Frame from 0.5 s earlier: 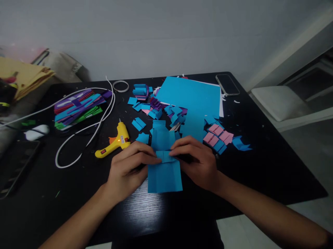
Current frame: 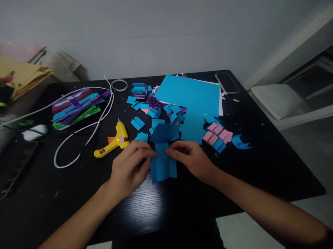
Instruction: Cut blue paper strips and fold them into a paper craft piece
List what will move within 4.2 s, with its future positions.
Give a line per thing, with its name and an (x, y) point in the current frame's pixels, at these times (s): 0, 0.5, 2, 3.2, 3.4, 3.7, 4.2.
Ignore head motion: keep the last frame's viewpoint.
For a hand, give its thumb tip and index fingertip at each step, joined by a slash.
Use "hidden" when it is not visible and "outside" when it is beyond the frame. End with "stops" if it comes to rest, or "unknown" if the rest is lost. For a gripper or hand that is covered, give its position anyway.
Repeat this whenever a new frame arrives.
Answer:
left hand: (149, 155)/(157, 155) (162, 152)/(156, 159) (164, 152)/(154, 147) (161, 151)/(156, 163) (161, 150)/(156, 160) (153, 146)/(152, 148) (158, 158)/(162, 157)
right hand: (163, 153)/(165, 155) (163, 152)/(165, 153) (168, 151)/(166, 153) (163, 153)/(167, 154) (164, 153)/(167, 154) (165, 158)/(165, 144) (167, 148)/(166, 150)

